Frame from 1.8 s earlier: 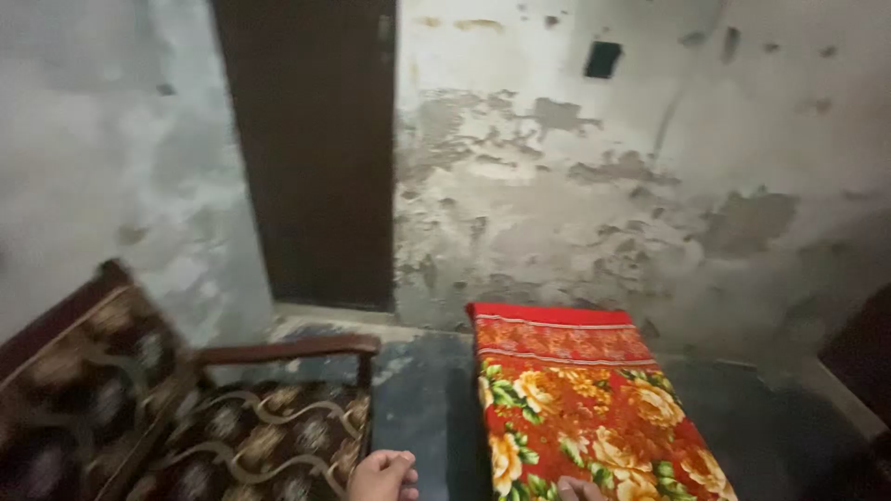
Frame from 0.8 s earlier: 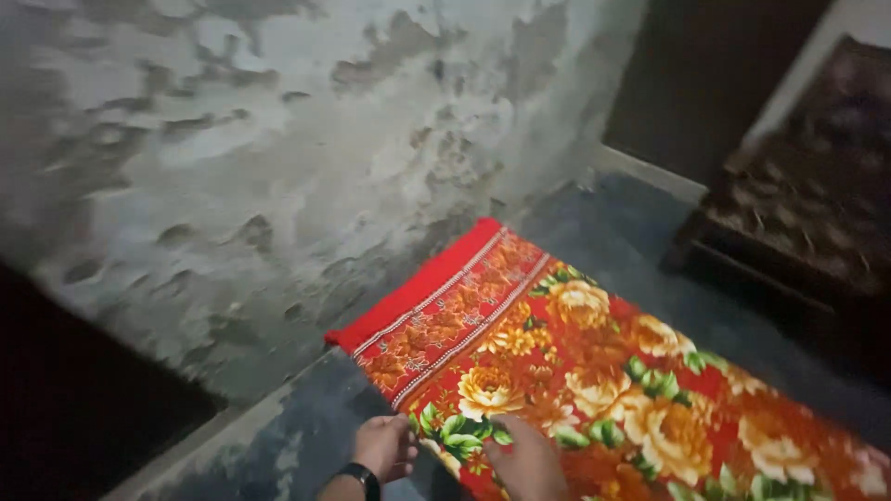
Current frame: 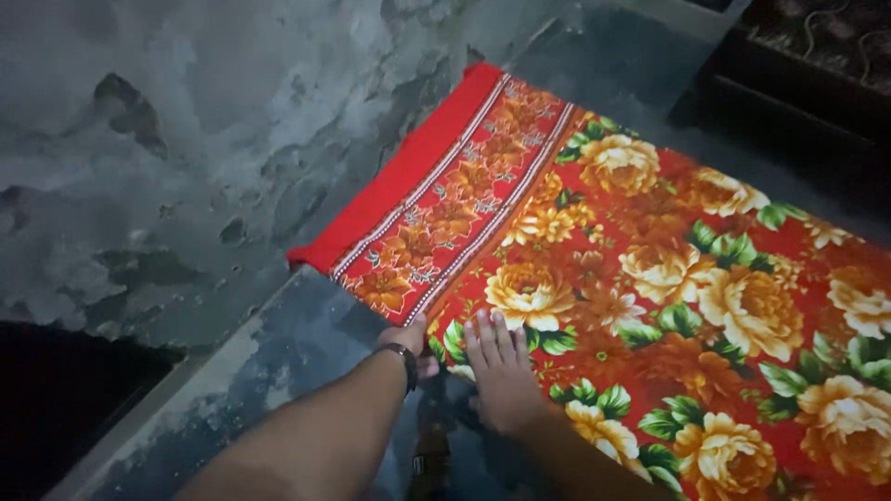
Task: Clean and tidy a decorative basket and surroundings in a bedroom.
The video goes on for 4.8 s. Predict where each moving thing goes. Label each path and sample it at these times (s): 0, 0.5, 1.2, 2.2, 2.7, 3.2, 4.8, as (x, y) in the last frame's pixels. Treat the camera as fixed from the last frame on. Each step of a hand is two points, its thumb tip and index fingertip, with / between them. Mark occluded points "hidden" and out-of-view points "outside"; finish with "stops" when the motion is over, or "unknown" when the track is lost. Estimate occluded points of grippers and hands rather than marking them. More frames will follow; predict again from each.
red floral tablecloth: (682, 306) (686, 297) (692, 292) (655, 290) (662, 294) (647, 294) (651, 283)
left hand: (422, 314)/(424, 332) (365, 308)/(363, 324) (339, 214)/(349, 243) (539, 355)/(527, 373) (549, 387)/(536, 390) (696, 439)/(682, 446) outside
right hand: (470, 398)/(470, 325) (454, 391)/(462, 318) (417, 309)/(422, 240) (620, 422)/(641, 372) (655, 433)/(711, 376) outside/(851, 486) outside

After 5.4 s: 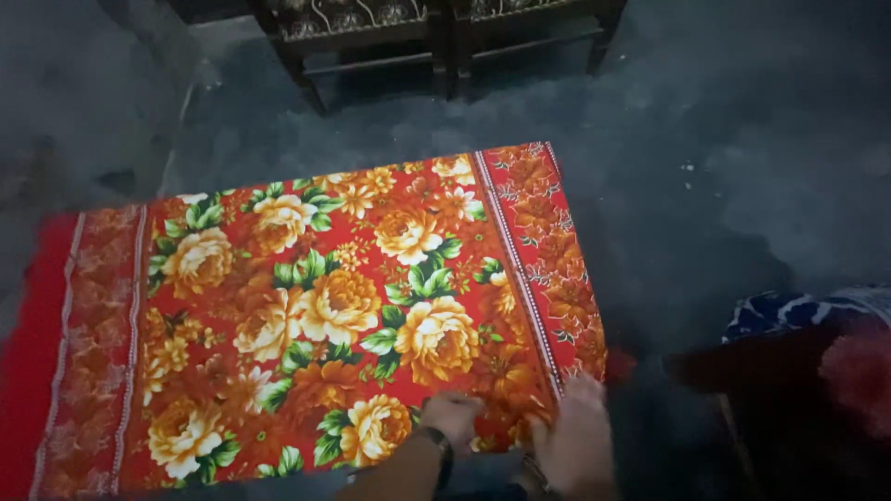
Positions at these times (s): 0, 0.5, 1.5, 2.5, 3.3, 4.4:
red floral tablecloth: (306, 331) (288, 322) (308, 352) (272, 345) (226, 361) (604, 161)
left hand: (470, 408)/(469, 420) (379, 444)/(395, 461) (286, 471)/(297, 494) (120, 489)/(144, 492) outside (67, 473)/(28, 440)
right hand: (530, 424)/(573, 382) (430, 430)/(479, 385) (408, 480)/(452, 446) (158, 483)/(170, 423) outside/(49, 477) (81, 484)/(111, 405)

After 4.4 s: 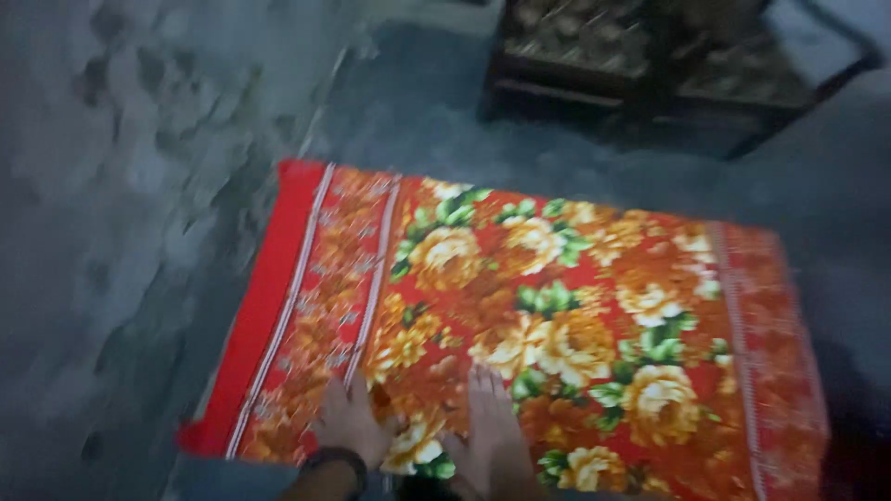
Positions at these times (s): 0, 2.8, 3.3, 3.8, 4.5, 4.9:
right hand: (444, 436)/(478, 371) outside outside outside outside outside

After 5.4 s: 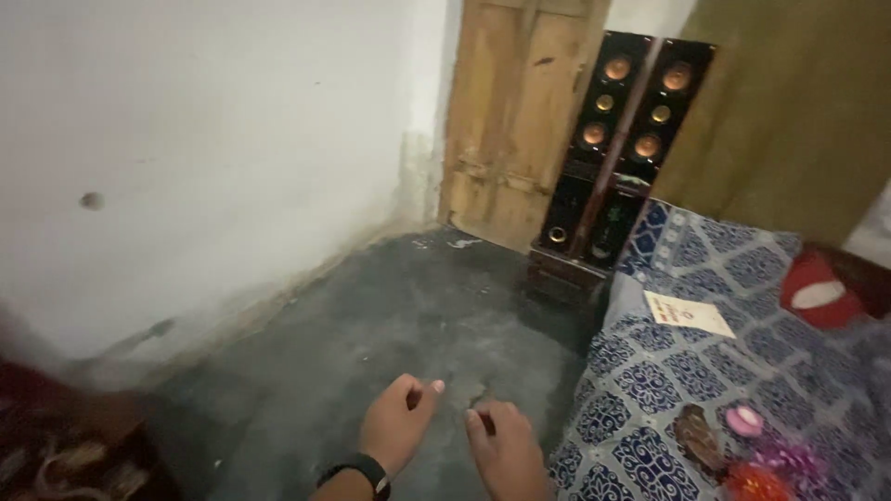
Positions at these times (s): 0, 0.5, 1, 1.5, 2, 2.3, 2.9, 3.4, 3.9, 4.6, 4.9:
dark brown cleaning rag: (697, 437) (697, 437) (697, 437) (697, 437) (706, 434) (683, 434) (818, 419) (824, 483) outside outside outside
left hand: (437, 385)/(424, 406) (526, 328)/(508, 349) (639, 319)/(633, 335) (697, 358)/(692, 375) (715, 390)/(714, 406) (703, 394)/(706, 408) (828, 396)/(847, 405) (869, 458)/outside outside outside unknown
right hand: (470, 416)/(479, 420) (577, 355)/(589, 386) (657, 365)/(663, 368) (702, 382)/(694, 399) (690, 421)/(701, 423) (666, 443)/(677, 453) (818, 403)/(864, 424) outside/(875, 448) outside outside unknown

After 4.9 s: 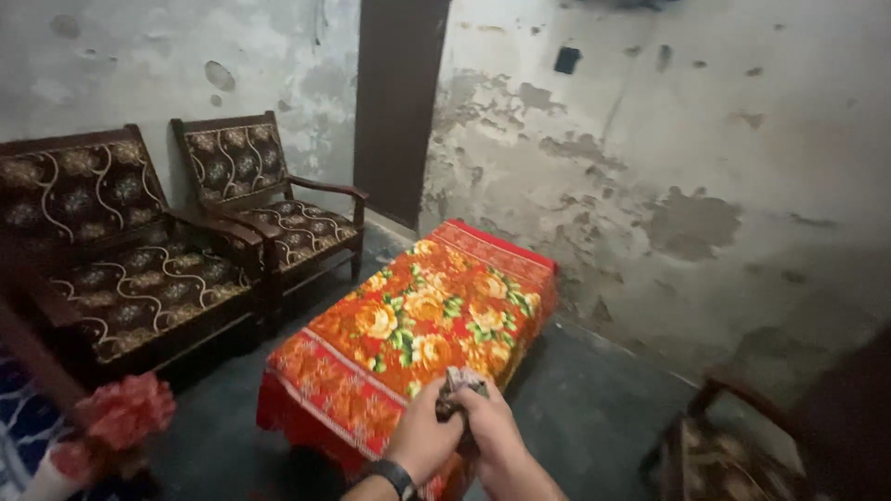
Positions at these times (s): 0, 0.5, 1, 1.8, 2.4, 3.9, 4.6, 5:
dark brown cleaning rag: (459, 398) (428, 326) (371, 332) (286, 360) (311, 354) (429, 325) (437, 332) (403, 367)
left hand: (456, 406)/(449, 378) (415, 342)/(386, 343) (371, 358)/(346, 365) (321, 413)/(283, 385) (354, 413)/(304, 388) (373, 419)/(328, 406) (382, 442)/(355, 428) (432, 435)/(385, 421)
right hand: (457, 388)/(453, 378) (433, 302)/(422, 312) (375, 329)/(368, 335) (298, 362)/(286, 361) (312, 353)/(309, 355) (425, 327)/(429, 327) (446, 336)/(438, 333) (411, 370)/(396, 365)

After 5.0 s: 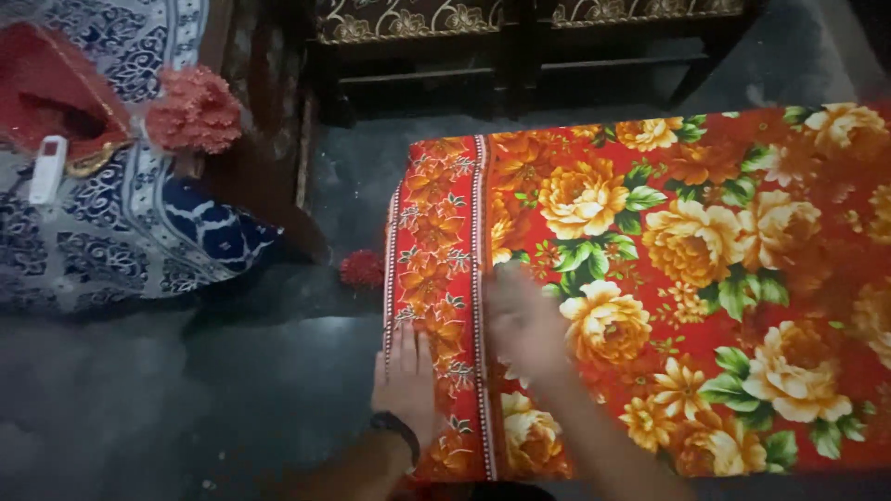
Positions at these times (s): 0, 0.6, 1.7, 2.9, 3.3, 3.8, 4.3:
dark brown cleaning rag: (501, 295) (674, 339) outside (810, 361) outside outside outside
left hand: (443, 407)/(422, 329) (449, 439)/(415, 350) (449, 482)/(410, 370) (706, 454)/(707, 337) (719, 455)/(713, 337) (719, 453)/(711, 337) (684, 440)/(676, 335)
right hand: (501, 313)/(492, 285) (669, 354)/(664, 347) (824, 499)/outside (818, 389)/(813, 370) outside outside outside

